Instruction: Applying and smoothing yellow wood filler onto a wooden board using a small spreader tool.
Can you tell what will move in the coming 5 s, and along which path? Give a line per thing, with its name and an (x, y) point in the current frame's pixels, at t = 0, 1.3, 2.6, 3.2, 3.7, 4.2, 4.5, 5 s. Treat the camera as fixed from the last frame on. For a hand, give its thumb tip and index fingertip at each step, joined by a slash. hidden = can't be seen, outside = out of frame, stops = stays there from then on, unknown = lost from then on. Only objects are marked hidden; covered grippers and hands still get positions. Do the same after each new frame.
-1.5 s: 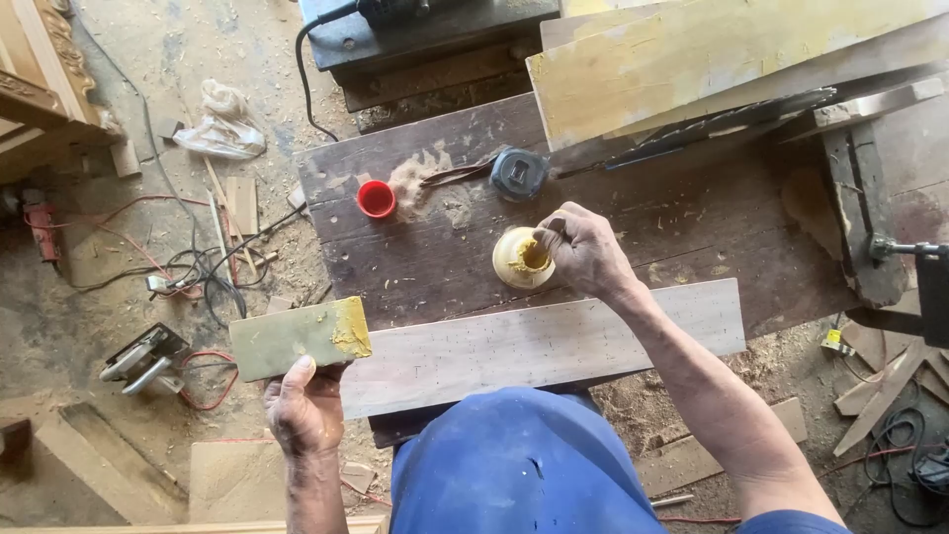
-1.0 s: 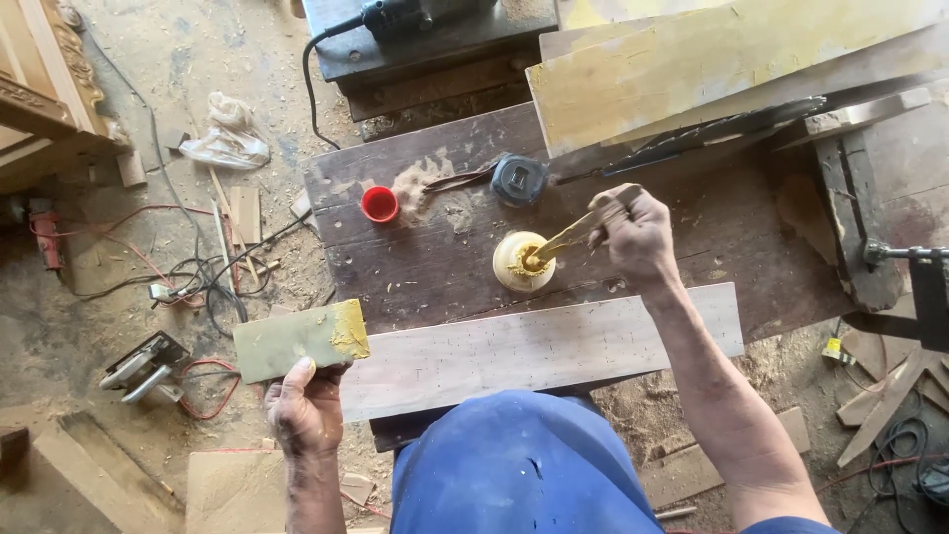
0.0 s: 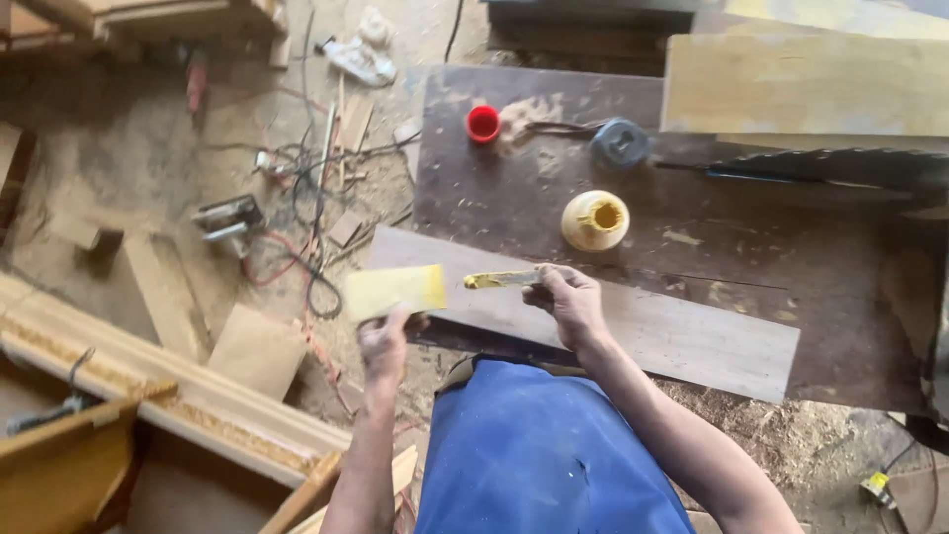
pale rectangular plastic spreader: (394, 291) (505, 304) (416, 257) (414, 266) (376, 251) (344, 235) (415, 266) (377, 261)
flat filler-coated scooping stick: (507, 279) (583, 285) (583, 287) (588, 289) stops
left hand: (409, 302)/(413, 303) (493, 328)/(495, 320) (416, 270)/(412, 260) (401, 274)/(396, 263) (374, 263)/(382, 264) (366, 237)/(376, 244) (415, 275)/(406, 261) (392, 270)/(395, 270)
right hand: (540, 269)/(538, 271) (627, 288)/(623, 288) (627, 291)/(624, 291) (634, 293)/(628, 291) (631, 295)/(630, 297) stops

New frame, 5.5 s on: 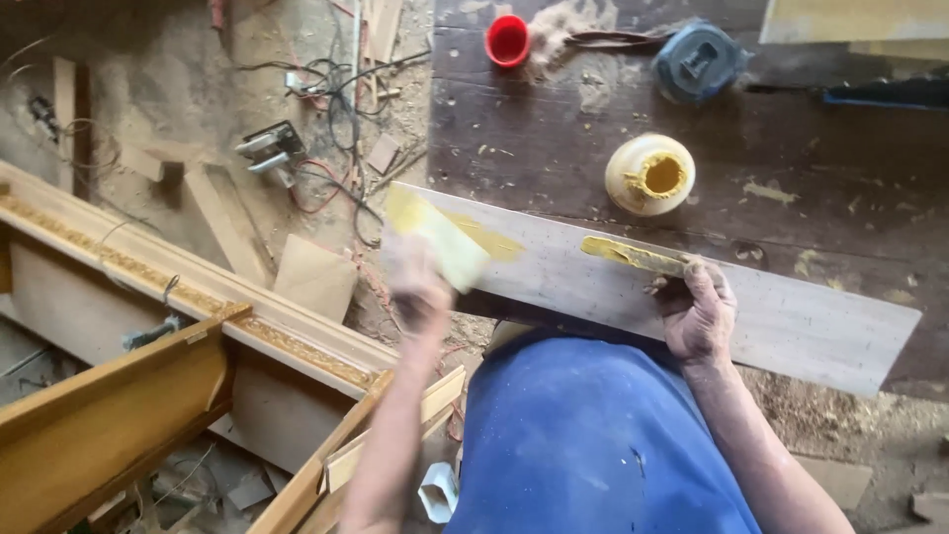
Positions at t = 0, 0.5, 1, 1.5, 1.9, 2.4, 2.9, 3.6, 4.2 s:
pale rectangular plastic spreader: (439, 240) (424, 231) (429, 293) (416, 282) (443, 300) (349, 285) (360, 292) (397, 332) (413, 322)
left hand: (427, 252)/(416, 242) (427, 249)/(423, 249) (426, 305)/(418, 287) (415, 303)/(407, 289) (429, 312)/(435, 290) (361, 297)/(363, 302) (375, 306)/(377, 309) (402, 334)/(378, 325) (410, 333)/(395, 317)

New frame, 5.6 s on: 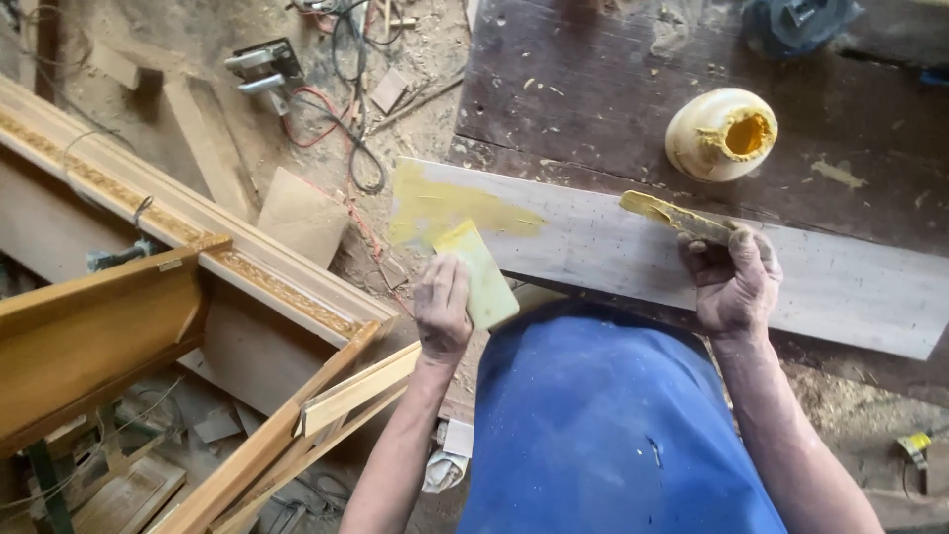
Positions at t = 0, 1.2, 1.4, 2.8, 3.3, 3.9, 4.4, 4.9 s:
pale rectangular plastic spreader: (476, 274) (479, 228) (512, 235) (521, 178) stops
flat filler-coated scooping stick: (679, 218) (678, 209) (669, 214) (667, 166) (665, 170) (616, 214) (611, 244) (590, 245)
open jar of yellow filler: (721, 135) (721, 135) (721, 135) (726, 127) (744, 140) (717, 217) (731, 258) (729, 268)
left hand: (465, 281)/(464, 263) (491, 234)/(484, 237) (505, 260)/(492, 255) (715, 138)/(715, 153) (709, 159)/(705, 181) (641, 217)/(624, 232) (595, 261)/(591, 268) (571, 282)/(577, 289)
right hand: (739, 231)/(735, 234) (741, 229)/(741, 231) (738, 234)/(741, 237) (692, 151)/(781, 83) (724, 155)/(806, 97) (732, 233)/(736, 200) (741, 288)/(750, 243) (704, 310)/(774, 256)

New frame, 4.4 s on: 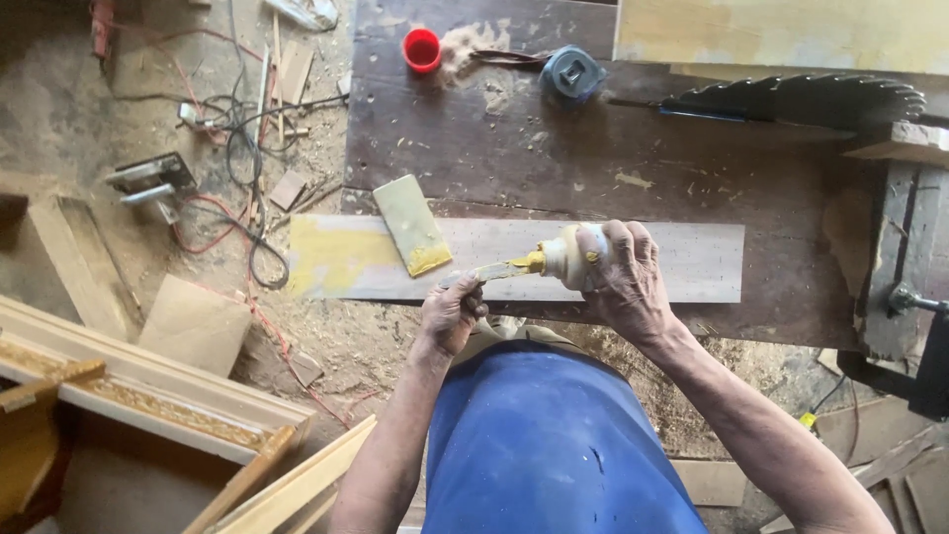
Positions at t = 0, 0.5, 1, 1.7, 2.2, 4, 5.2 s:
pale rectangular plastic spreader: (412, 225) (412, 225) (412, 225) (412, 225) (412, 225) (424, 261) (401, 260)
flat filler-coated scooping stick: (497, 271) (476, 273) (460, 285) (490, 214) (613, 138) stops
open jar of yellow filler: (583, 257) (581, 262) (595, 230) (593, 165) stops
long thin wooden board: (516, 258) (516, 258) (516, 258) (516, 258) (516, 258) (476, 268) (482, 269)
left hand: (478, 275)/(475, 281) (458, 290)/(464, 296) (440, 331)/(452, 315) (469, 245)/(470, 240) (623, 139)/(621, 75) (410, 267)/(408, 283) (410, 280)/(398, 273)
right hand: (594, 276)/(584, 233) (571, 297)/(600, 236) (573, 258)/(621, 203) (575, 193)/(624, 138) (570, 184)/(611, 148) (586, 307)/(634, 272) (587, 305)/(640, 267)

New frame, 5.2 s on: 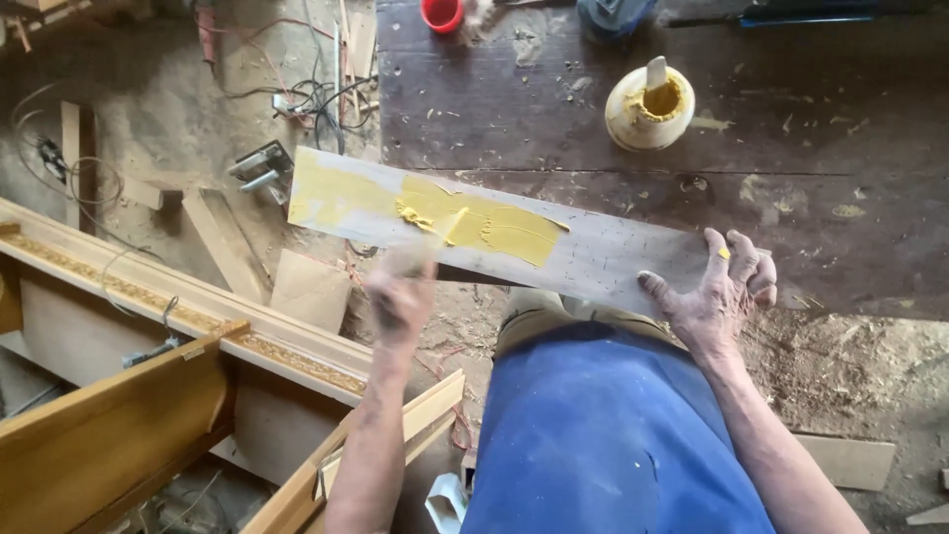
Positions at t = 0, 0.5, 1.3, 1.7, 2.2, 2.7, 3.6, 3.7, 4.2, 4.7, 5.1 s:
pale rectangular plastic spreader: (440, 237) (427, 276) (348, 201) (393, 212) (359, 224) (500, 258) (598, 261) (642, 280) (378, 185) (364, 204) (502, 249)
long thin wooden board: (522, 242) (516, 242) (485, 234) (488, 235) (489, 235) (488, 232) (498, 231) (498, 232) (503, 236) stops
left hand: (442, 260)/(433, 253) (415, 289)/(414, 280) (342, 203)/(337, 172) (398, 225)/(392, 205) (345, 231)/(361, 223) (505, 267)/(493, 245) (609, 277)/(600, 258) (641, 294)/(634, 276) (398, 196)/(379, 196) (366, 226)/(371, 209) (491, 246)/(490, 238)
right hand: (638, 279)/(707, 231) (639, 280)/(703, 236) (608, 280)/(680, 244) (608, 277)/(679, 243) (609, 274)/(679, 241) (616, 273)/(684, 239) (668, 346)/(705, 253) (669, 347)/(705, 254) (672, 351)/(714, 257) stops

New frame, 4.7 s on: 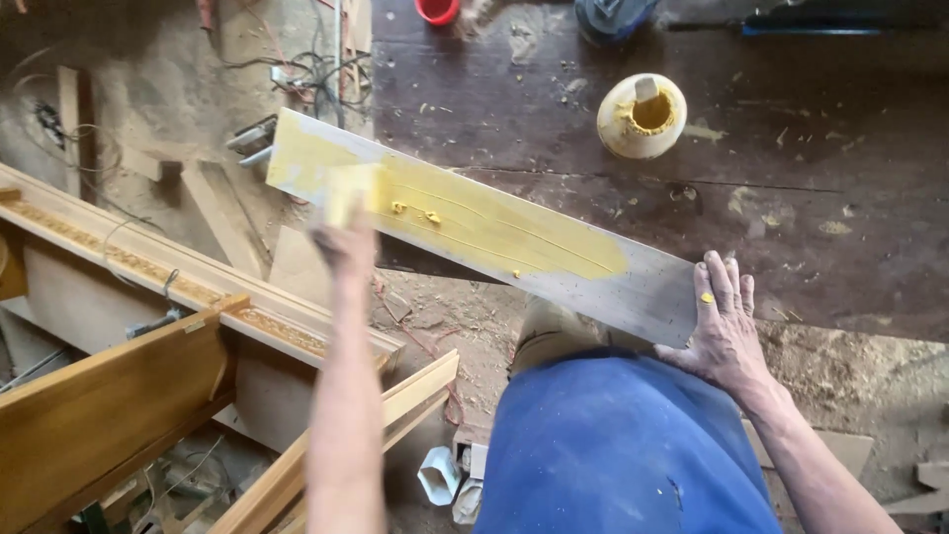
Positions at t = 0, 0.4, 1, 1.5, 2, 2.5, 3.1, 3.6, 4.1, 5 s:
pale rectangular plastic spreader: (357, 193) (489, 246) (426, 202) (659, 322) (687, 321) (636, 303) (511, 269) (391, 239) (374, 216) (708, 379)
long thin wooden board: (492, 234) (493, 235) (481, 227) (483, 229) (497, 230) (483, 227) (480, 225) (478, 223) (474, 222) (490, 234)
left hand: (358, 215)/(363, 199) (479, 245)/(478, 237) (424, 204)/(424, 212) (651, 336)/(651, 311) (658, 330)/(668, 311) (627, 308)/(620, 298) (528, 280)/(524, 268) (415, 245)/(400, 239) (389, 223)/(383, 212) (704, 375)/(708, 359)
right hand: (655, 356)/(698, 267) (655, 354)/(700, 268) (654, 354)/(702, 271) (680, 361)/(694, 266) (691, 357)/(693, 270) (689, 353)/(695, 271) (695, 350)/(700, 273) (696, 353)/(700, 273) (691, 354)/(698, 273) (698, 321)/(688, 272)

